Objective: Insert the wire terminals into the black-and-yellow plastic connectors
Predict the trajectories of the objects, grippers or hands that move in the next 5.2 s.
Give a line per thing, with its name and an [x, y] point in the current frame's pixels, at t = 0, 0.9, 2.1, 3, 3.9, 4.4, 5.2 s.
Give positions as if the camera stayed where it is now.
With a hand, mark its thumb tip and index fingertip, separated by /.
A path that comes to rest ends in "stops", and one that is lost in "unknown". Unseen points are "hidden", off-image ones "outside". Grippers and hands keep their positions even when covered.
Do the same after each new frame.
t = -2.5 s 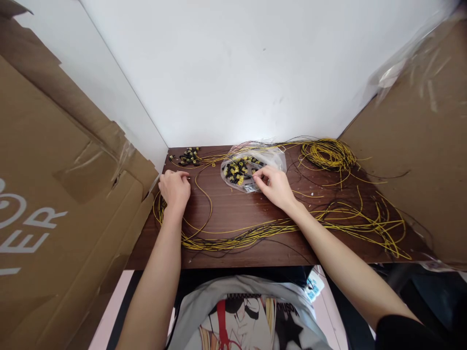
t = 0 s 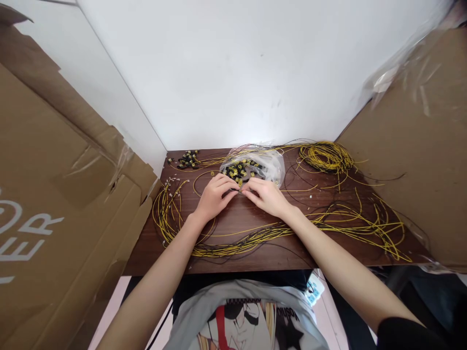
left hand: [238, 192]/[242, 191] [238, 191]/[239, 182] [238, 192]/[241, 189] [239, 190]/[236, 176] [236, 187]/[218, 174] [228, 180]/[224, 174] [241, 193]/[240, 188]
right hand: [244, 192]/[242, 194] [244, 192]/[243, 193] [244, 193]/[244, 194] [246, 194]/[250, 198] [247, 195]/[251, 200] [247, 195]/[247, 195] [243, 195]/[244, 198]

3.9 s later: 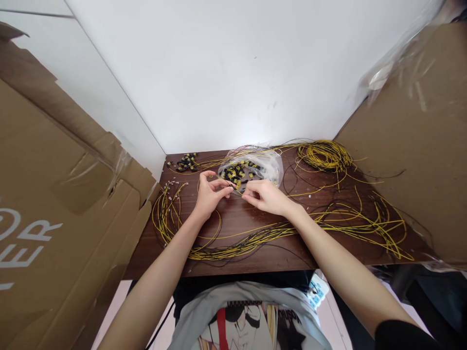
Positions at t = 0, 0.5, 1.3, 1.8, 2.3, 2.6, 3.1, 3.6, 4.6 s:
black-and-yellow plastic connector: [242, 193] [241, 192] [239, 192] [240, 193] [240, 189] [238, 187] [240, 191] [241, 188] [245, 161]
yellow-and-black wire lead with terminal: [220, 222] [220, 221] [221, 222] [222, 221] [221, 220] [222, 220] [221, 220] [220, 218] [194, 184]
left hand: [234, 188]/[215, 176] [226, 182]/[222, 176] [239, 194]/[239, 190] [235, 189]/[234, 184] [235, 188]/[232, 186] [237, 190]/[236, 186] [241, 193]/[239, 191] [239, 194]/[239, 190] [287, 200]/[278, 229]
right hand: [245, 197]/[249, 201] [245, 196]/[245, 197] [242, 197]/[242, 200] [243, 198]/[245, 200] [245, 192]/[241, 191] [241, 191]/[240, 192] [241, 194]/[242, 196] [245, 191]/[245, 193] [249, 160]/[247, 174]

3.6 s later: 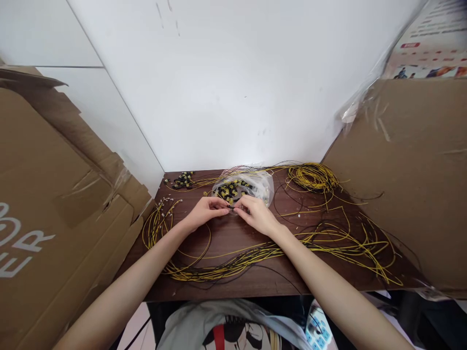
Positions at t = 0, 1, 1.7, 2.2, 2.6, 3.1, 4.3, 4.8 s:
black-and-yellow plastic connector: [233, 206] [234, 181] [236, 189] [234, 203] [233, 204] [233, 202] [228, 199] hidden
yellow-and-black wire lead with terminal: [211, 236] [187, 201] [210, 244] [217, 238] [216, 238] [216, 236] [216, 232] [216, 233]
left hand: [231, 212]/[231, 208] [269, 219]/[263, 248] [247, 207]/[251, 216] [231, 205]/[237, 201] [233, 206]/[233, 202] [231, 205]/[230, 202] [228, 201]/[229, 199] [219, 184]/[221, 179]
right hand: [236, 209]/[236, 211] [237, 180]/[237, 193] [237, 190]/[239, 196] [236, 207]/[235, 208] [238, 205]/[235, 207] [239, 204]/[238, 207] [239, 201]/[232, 196] [208, 199]/[199, 191]

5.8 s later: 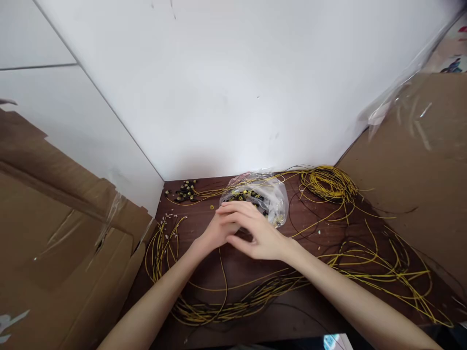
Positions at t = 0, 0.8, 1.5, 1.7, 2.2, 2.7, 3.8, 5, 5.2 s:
yellow-and-black wire lead with terminal: [224, 272] [224, 272] [226, 270] [227, 271] [227, 271] [228, 265] [233, 258] [233, 251] [233, 252]
left hand: [243, 223]/[250, 214] [245, 219]/[247, 217] [247, 221]/[245, 218] [246, 220]/[244, 218] [246, 220]/[245, 221] [245, 218]/[244, 221] [248, 223]/[245, 229] stops
right hand: [231, 235]/[222, 230] [263, 209]/[255, 221] [259, 214]/[258, 217] [256, 217]/[252, 215] [258, 214]/[258, 218] [255, 220]/[251, 217] [254, 220]/[254, 223] [264, 210]/[261, 211] [260, 216]/[252, 202]

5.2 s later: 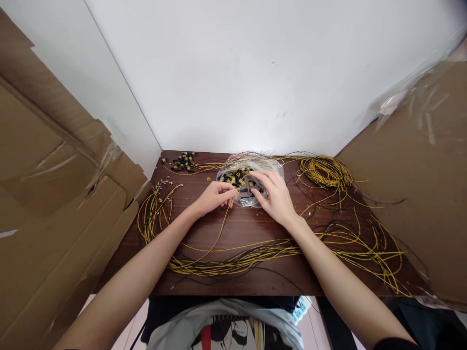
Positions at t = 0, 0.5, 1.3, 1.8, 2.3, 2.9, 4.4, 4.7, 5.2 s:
yellow-and-black wire lead with terminal: [224, 219] [225, 220] [217, 213] stops
right hand: [255, 190]/[249, 174] [247, 195]/[244, 193] [258, 184]/[259, 187] [264, 180]/[263, 183] [258, 186]/[253, 180] [248, 194]/[248, 195] [252, 190]/[251, 194] [262, 181]/[262, 186] [257, 187]/[254, 186]

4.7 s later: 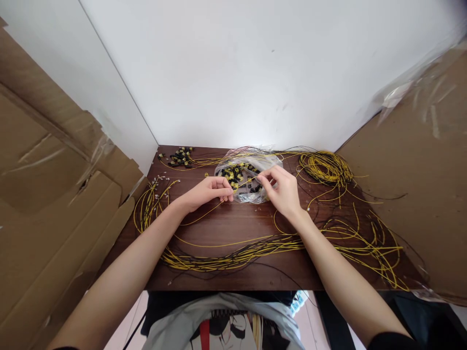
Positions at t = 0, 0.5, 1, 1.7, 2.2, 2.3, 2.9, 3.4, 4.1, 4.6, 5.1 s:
yellow-and-black wire lead with terminal: [215, 208] [214, 207] [214, 207] [215, 209] [217, 211] [216, 211] [243, 186] [243, 187] [242, 190] [296, 199] [296, 199]
left hand: [235, 193]/[230, 195] [235, 195]/[230, 196] [236, 196]/[231, 197] [237, 195]/[231, 196] [237, 196]/[232, 196] [238, 197]/[233, 197] [238, 196]/[233, 197] [238, 197]/[235, 196] [238, 194]/[233, 197] [237, 189]/[234, 201] [238, 193]/[238, 189]
right hand: [260, 176]/[260, 181] [255, 183]/[252, 182] [246, 193]/[249, 191] [252, 185]/[250, 188] [248, 189]/[243, 186] [244, 192]/[240, 190] [257, 179]/[256, 182] [253, 184]/[247, 179] [248, 188]/[246, 190] [242, 195]/[235, 191] [240, 194]/[241, 198]

